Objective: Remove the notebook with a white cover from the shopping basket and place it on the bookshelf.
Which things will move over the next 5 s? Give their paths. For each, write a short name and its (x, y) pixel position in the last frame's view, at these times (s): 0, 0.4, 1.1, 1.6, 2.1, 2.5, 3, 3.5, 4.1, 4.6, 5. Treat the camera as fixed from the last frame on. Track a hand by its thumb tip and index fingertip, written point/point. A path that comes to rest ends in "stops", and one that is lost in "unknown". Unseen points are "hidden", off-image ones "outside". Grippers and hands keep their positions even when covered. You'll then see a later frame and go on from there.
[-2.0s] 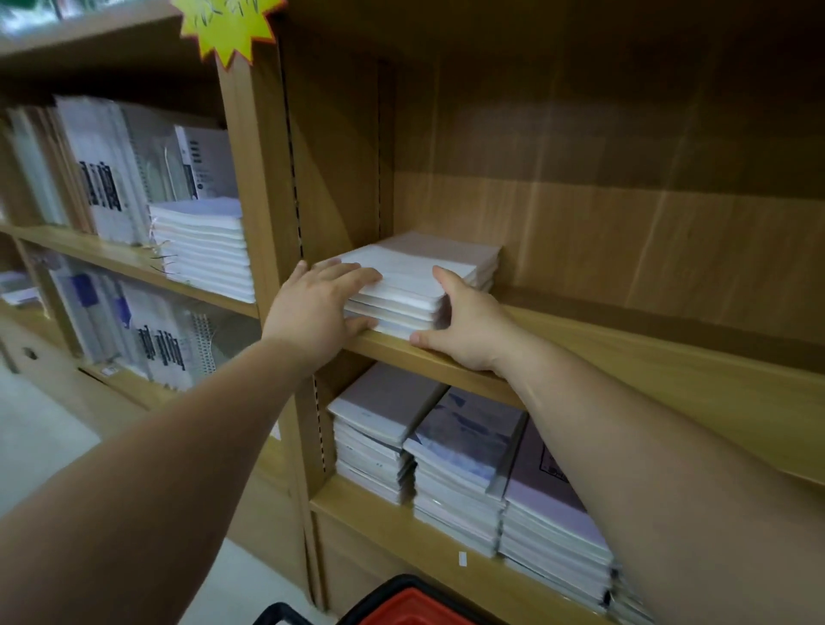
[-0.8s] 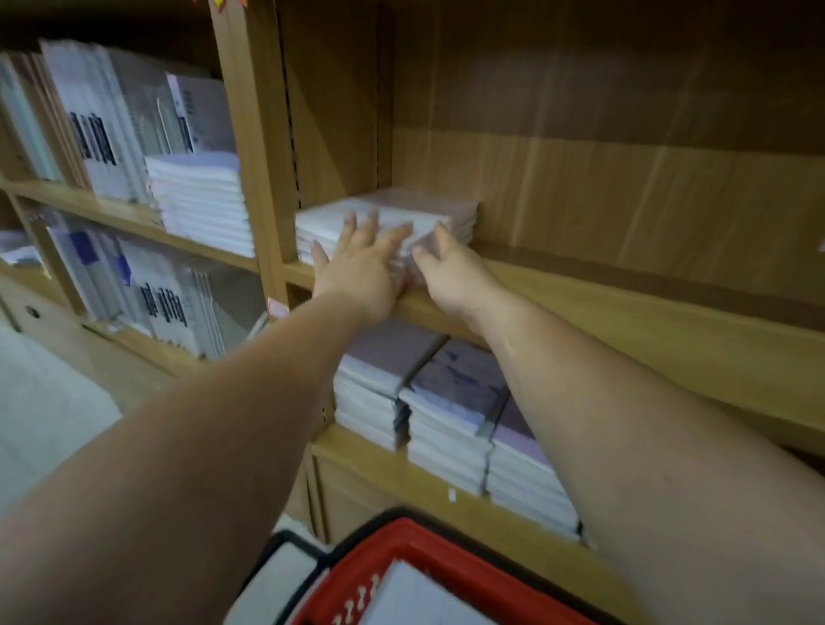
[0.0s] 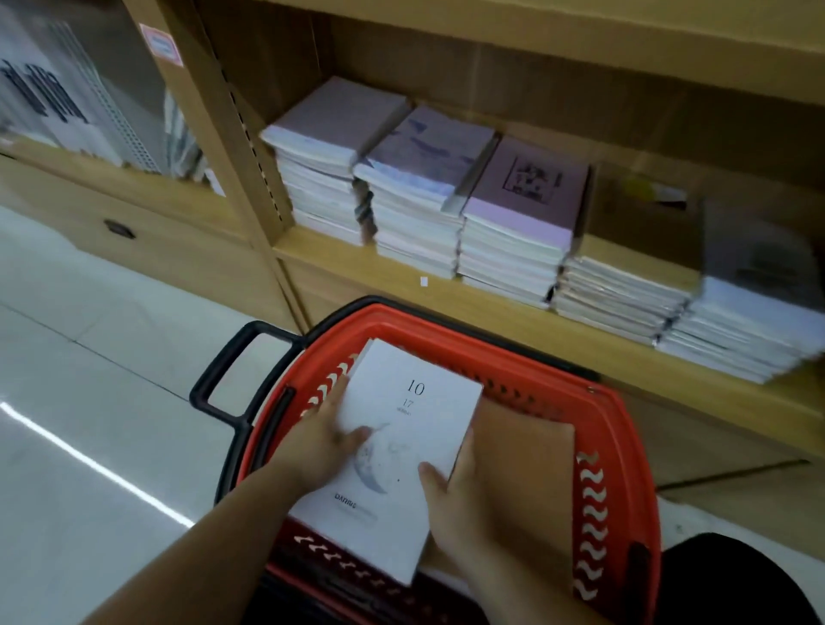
white crescent moon "10" notebook stack: (389, 457) (387, 456) (392, 459) (403, 417) (407, 237) (397, 113) outside outside outside outside outside
left hand: (368, 424)/(345, 372) (354, 426)/(351, 370) (358, 446)/(361, 385) (372, 421)/(362, 332) (316, 230)/(289, 61) outside outside outside outside outside outside
right hand: (422, 463)/(467, 424) (424, 460)/(466, 422) (438, 460)/(461, 427) (452, 411)/(460, 372) (508, 260)/(445, 264) (620, 115)/outside outside outside outside outside outside

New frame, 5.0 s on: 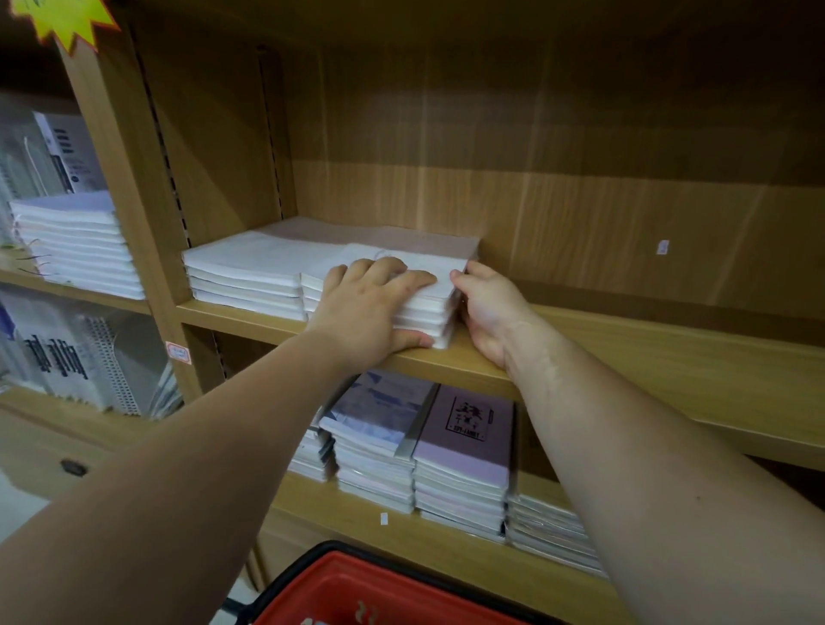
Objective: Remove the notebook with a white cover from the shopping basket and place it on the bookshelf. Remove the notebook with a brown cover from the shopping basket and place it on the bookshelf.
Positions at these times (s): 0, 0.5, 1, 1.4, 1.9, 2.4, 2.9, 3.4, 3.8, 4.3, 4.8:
left hand: (433, 335)/(430, 272) (389, 394)/(351, 333) outside outside outside outside outside outside outside outside outside
right hand: (452, 277)/(439, 264) (455, 367)/(467, 316) outside outside outside outside outside outside outside outside outside

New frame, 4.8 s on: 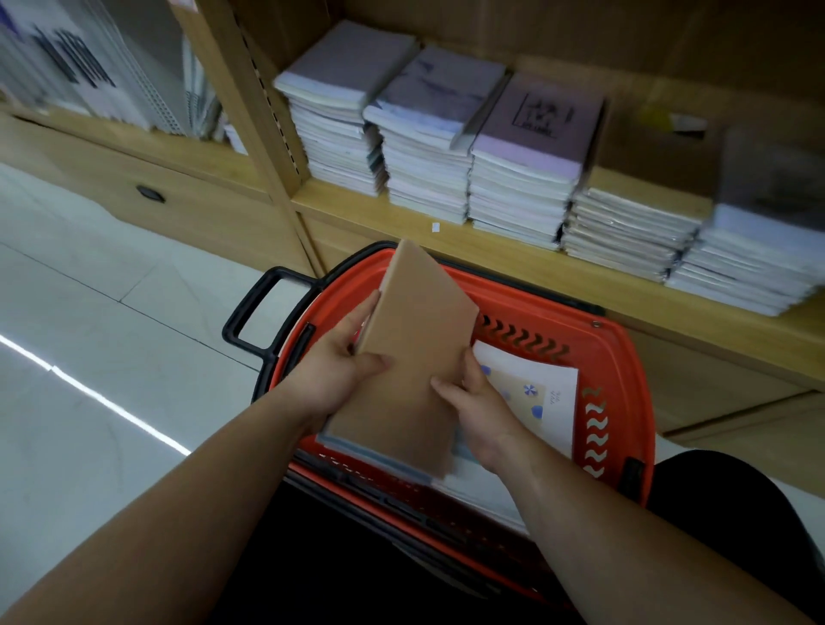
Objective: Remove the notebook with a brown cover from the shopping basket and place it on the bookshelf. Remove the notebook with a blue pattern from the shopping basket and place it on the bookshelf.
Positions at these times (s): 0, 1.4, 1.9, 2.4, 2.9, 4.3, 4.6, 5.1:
brown cover notebook: (407, 361) outside outside outside outside outside stops
two-tone blue notebook stack: (380, 461) outside outside outside outside outside stops
blue beach umbrella pattern notebook stack: (526, 412) (526, 412) (526, 412) (526, 412) (526, 412) (526, 412) (504, 428) (506, 433)
left hand: (390, 354)/(379, 287) outside outside outside outside (489, 392)/(472, 340) (478, 418)/(464, 380) (468, 418)/(471, 397)
right hand: (422, 374)/(455, 339) outside outside outside outside (520, 364)/(549, 339) (528, 427)/(553, 403) (555, 430)/(557, 403)

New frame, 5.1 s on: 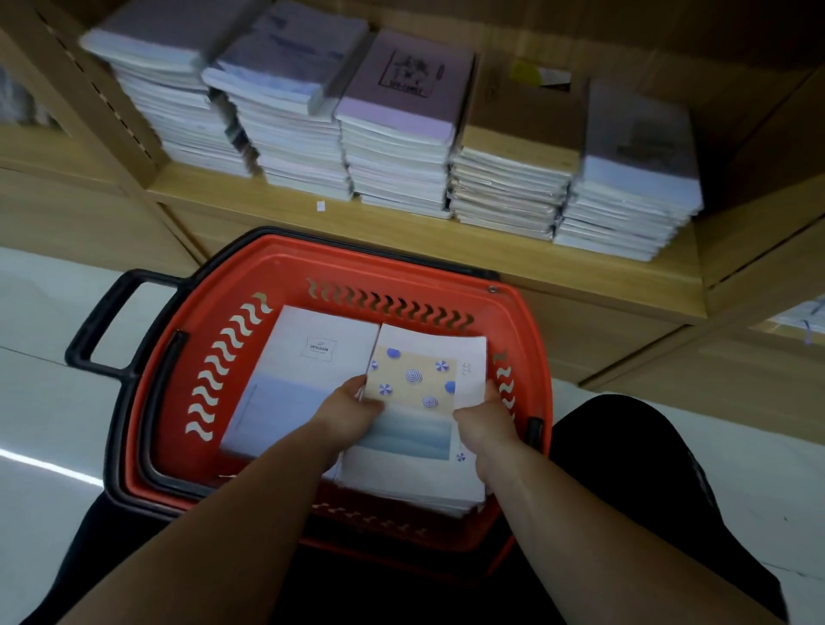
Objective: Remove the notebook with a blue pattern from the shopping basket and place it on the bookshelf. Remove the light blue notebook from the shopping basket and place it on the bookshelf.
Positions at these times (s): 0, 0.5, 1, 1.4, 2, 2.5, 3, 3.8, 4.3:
blue beach umbrella pattern notebook stack: (415, 415) (410, 413) (371, 371) (287, 229) hidden outside outside outside outside
left hand: (377, 406)/(381, 383) (379, 403)/(387, 373) (346, 356)/(355, 309) (272, 267)/(274, 172) unknown
right hand: (466, 402)/(467, 374) (465, 395)/(457, 377) (459, 365)/(446, 323) (436, 237)/(451, 132) unknown

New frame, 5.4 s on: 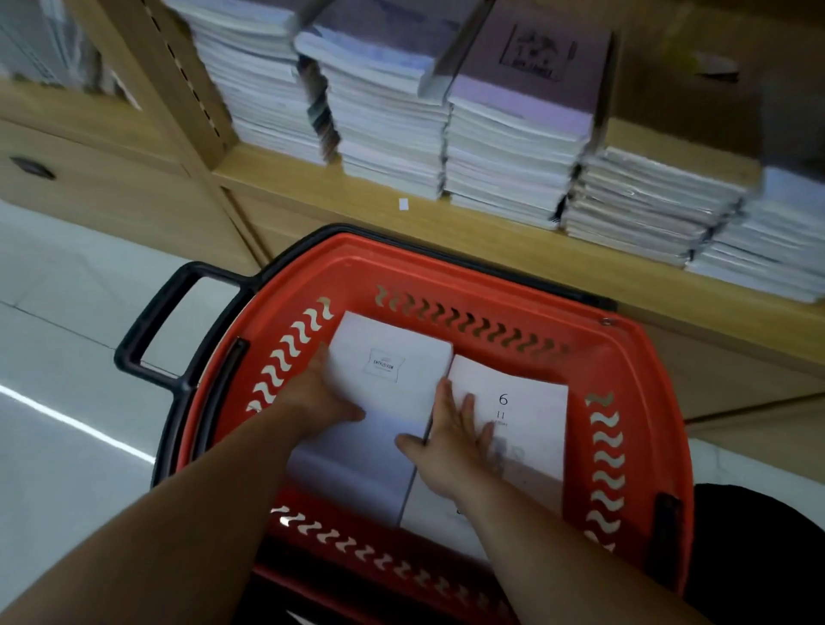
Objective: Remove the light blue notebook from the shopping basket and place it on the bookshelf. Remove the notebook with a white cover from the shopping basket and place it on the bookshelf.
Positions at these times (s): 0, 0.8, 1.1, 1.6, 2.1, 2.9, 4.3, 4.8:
light blue and white notebook stack: (371, 415) (370, 413) (381, 404) (447, 301) hidden outside outside outside
left hand: (363, 417)/(322, 342) (343, 398)/(336, 330) (368, 386)/(376, 305) (448, 298)/outside unknown
right hand: (399, 429)/(453, 377) (408, 424)/(456, 377) (403, 389)/(453, 366) (506, 242)/(459, 269) unknown

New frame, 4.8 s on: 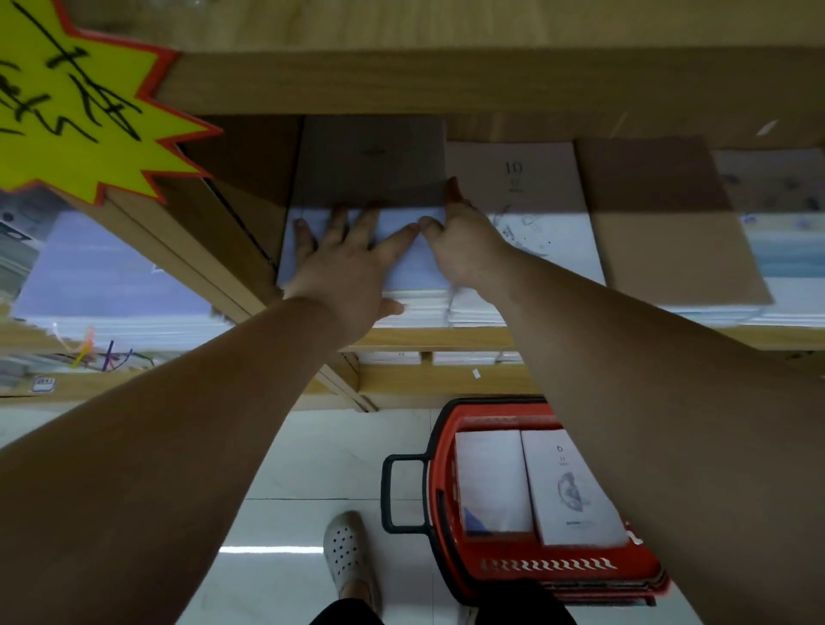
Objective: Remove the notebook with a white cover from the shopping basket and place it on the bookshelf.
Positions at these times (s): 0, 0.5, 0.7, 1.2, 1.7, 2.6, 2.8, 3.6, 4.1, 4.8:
light blue and white notebook stack: (370, 206) (327, 202) stops
white half moon "6" notebook stack: (571, 490) (571, 490) (571, 490) (571, 490) (566, 486) (567, 487) (568, 487) (573, 483) (609, 493) (773, 510)
left hand: (408, 295)/(412, 210) (506, 468)/(496, 431) (527, 483)/(515, 436) (555, 493)/(539, 454) (574, 513)/(539, 460) (555, 492)/(526, 469) (554, 491)/(533, 467) (566, 493)/(549, 454) (593, 511)/(581, 455) (687, 587)/(649, 449)
right hand: (425, 216)/(453, 186) (619, 414)/(612, 395) (613, 465)/(611, 445) (597, 485)/(597, 463) (576, 483)/(590, 455) (586, 488)/(594, 460) (587, 487)/(594, 459) (592, 481)/(590, 471) (646, 493)/(633, 473) outside

